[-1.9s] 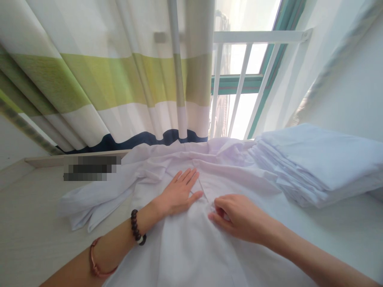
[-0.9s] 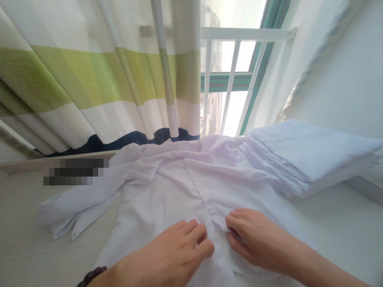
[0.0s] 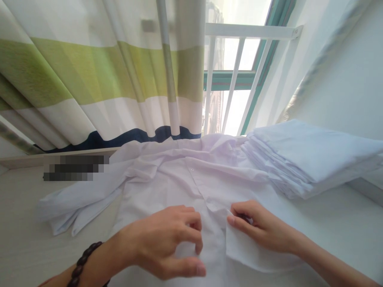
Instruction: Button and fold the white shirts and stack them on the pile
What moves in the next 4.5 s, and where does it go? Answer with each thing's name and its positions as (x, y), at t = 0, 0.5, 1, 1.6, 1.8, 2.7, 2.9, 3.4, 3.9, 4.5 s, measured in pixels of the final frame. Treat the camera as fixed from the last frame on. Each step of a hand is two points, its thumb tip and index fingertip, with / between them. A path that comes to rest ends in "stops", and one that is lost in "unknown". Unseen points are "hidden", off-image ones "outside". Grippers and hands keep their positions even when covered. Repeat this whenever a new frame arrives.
white long-sleeved shirt: (203, 209) (205, 210) (204, 213) (200, 211) (198, 212) (192, 210) (192, 217) (190, 217) (189, 208) (191, 198)
left hand: (202, 270)/(199, 256) (202, 256)/(208, 211) (203, 281)/(210, 218) (197, 214)/(200, 190) (196, 215)/(199, 193) (191, 212)/(188, 188) (192, 211)/(191, 188) (175, 174)/(176, 169) (160, 142)/(160, 138) (169, 127)/(167, 128)
right hand: (227, 218)/(247, 229) (227, 269)/(236, 262) (224, 273)/(235, 283) (223, 255)/(226, 256) (228, 253)/(230, 257) (212, 241)/(204, 209) (211, 239)/(206, 224) (194, 197)/(194, 189) (190, 139)/(188, 133) (190, 128)/(194, 133)

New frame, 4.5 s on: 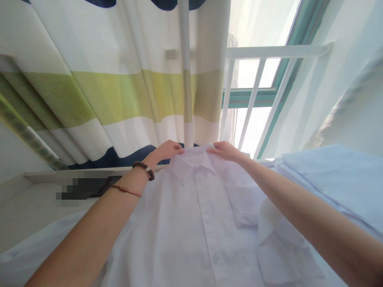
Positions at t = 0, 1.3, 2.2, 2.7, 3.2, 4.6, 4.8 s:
white long-sleeved shirt: (208, 239) (206, 249) (216, 272) (223, 281) (214, 274) (215, 282) (215, 283)
left hand: (185, 148)/(183, 148) (192, 173)/(192, 161) (287, 255)/(277, 244) (179, 244)/(190, 232) (143, 232)/(150, 221) outside/(177, 285) outside/(178, 286)
right hand: (208, 150)/(212, 155) (214, 167)/(218, 153) (282, 205)/(267, 198) (261, 189)/(248, 181) (258, 219)/(241, 185) (287, 209)/(270, 205) (284, 220)/(255, 203)

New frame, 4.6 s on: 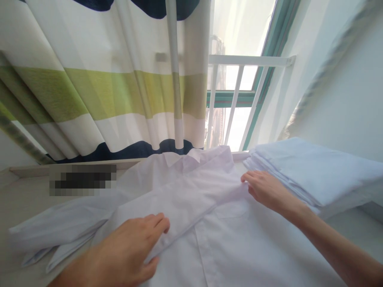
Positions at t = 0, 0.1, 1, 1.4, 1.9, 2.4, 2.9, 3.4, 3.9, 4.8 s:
white long-sleeved shirt: (194, 238) (195, 239) (187, 244) (190, 237) (183, 229) (183, 230) (184, 232) (184, 234) (185, 236) (184, 233)
left hand: (152, 254)/(165, 241) (149, 250)/(166, 244) (145, 191)/(143, 199) (153, 191)/(155, 174) (163, 193)/(157, 185) (160, 206)/(175, 204) (172, 227)/(167, 208) (163, 214)/(167, 221) (169, 227)/(173, 230) (168, 215)/(165, 211)
right hand: (252, 185)/(242, 184) (250, 193)/(230, 184) (187, 212)/(175, 212) (189, 198)/(183, 185) (199, 199)/(187, 191) (197, 214)/(187, 212) (193, 213)/(188, 210) (187, 208)/(180, 211) (181, 213)/(177, 218) (177, 218)/(172, 218)

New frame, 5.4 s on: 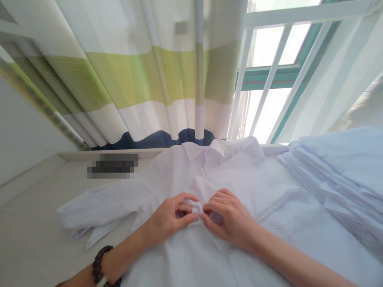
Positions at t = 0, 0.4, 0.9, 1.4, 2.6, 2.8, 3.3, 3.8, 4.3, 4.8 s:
left hand: (199, 218)/(200, 203) (199, 212)/(197, 207) (199, 216)/(198, 214) (195, 210)/(198, 214) (198, 213)/(197, 211) (198, 214)/(198, 211) (198, 213)/(197, 212) (198, 213)/(196, 212) (200, 219)/(197, 212) (199, 218)/(199, 212)

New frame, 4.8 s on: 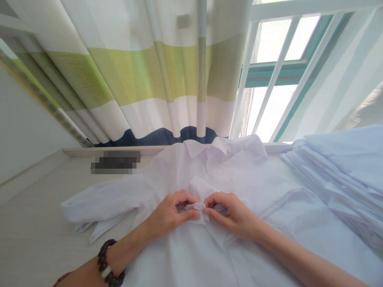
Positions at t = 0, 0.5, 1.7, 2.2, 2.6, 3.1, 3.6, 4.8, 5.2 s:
white long-sleeved shirt: (215, 233) (215, 233) (215, 233) (216, 234) (216, 225) (216, 226) (214, 227) (219, 233) (217, 236)
left hand: (200, 214)/(200, 209) (199, 211)/(198, 211) (199, 209)/(199, 199) (197, 205)/(198, 208) (195, 208)/(197, 211) (192, 212)/(195, 212) (182, 208)/(189, 205) (163, 227)/(164, 206) (161, 187)/(160, 194)
right hand: (206, 212)/(205, 214) (208, 214)/(206, 215) (206, 210)/(206, 213) (203, 212)/(203, 212) (204, 213)/(206, 217) (204, 216)/(201, 222) (214, 209)/(204, 209) (205, 265)/(190, 245) (214, 228)/(187, 225)

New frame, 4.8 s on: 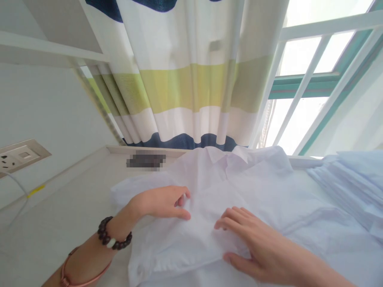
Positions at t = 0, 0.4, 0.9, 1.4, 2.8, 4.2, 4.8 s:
white long-sleeved shirt: (238, 238) (238, 238) (237, 239) (236, 234) (230, 222) stops
left hand: (190, 218)/(189, 202) (193, 182)/(189, 189) (172, 217)/(186, 200) (180, 202)/(188, 188) (207, 212)/(208, 189) (209, 215)/(211, 193) (207, 201)/(209, 187)
right hand: (229, 257)/(216, 237) (239, 225)/(216, 218) (238, 238)/(222, 203) (242, 203)/(233, 182) (244, 207)/(240, 184) unknown

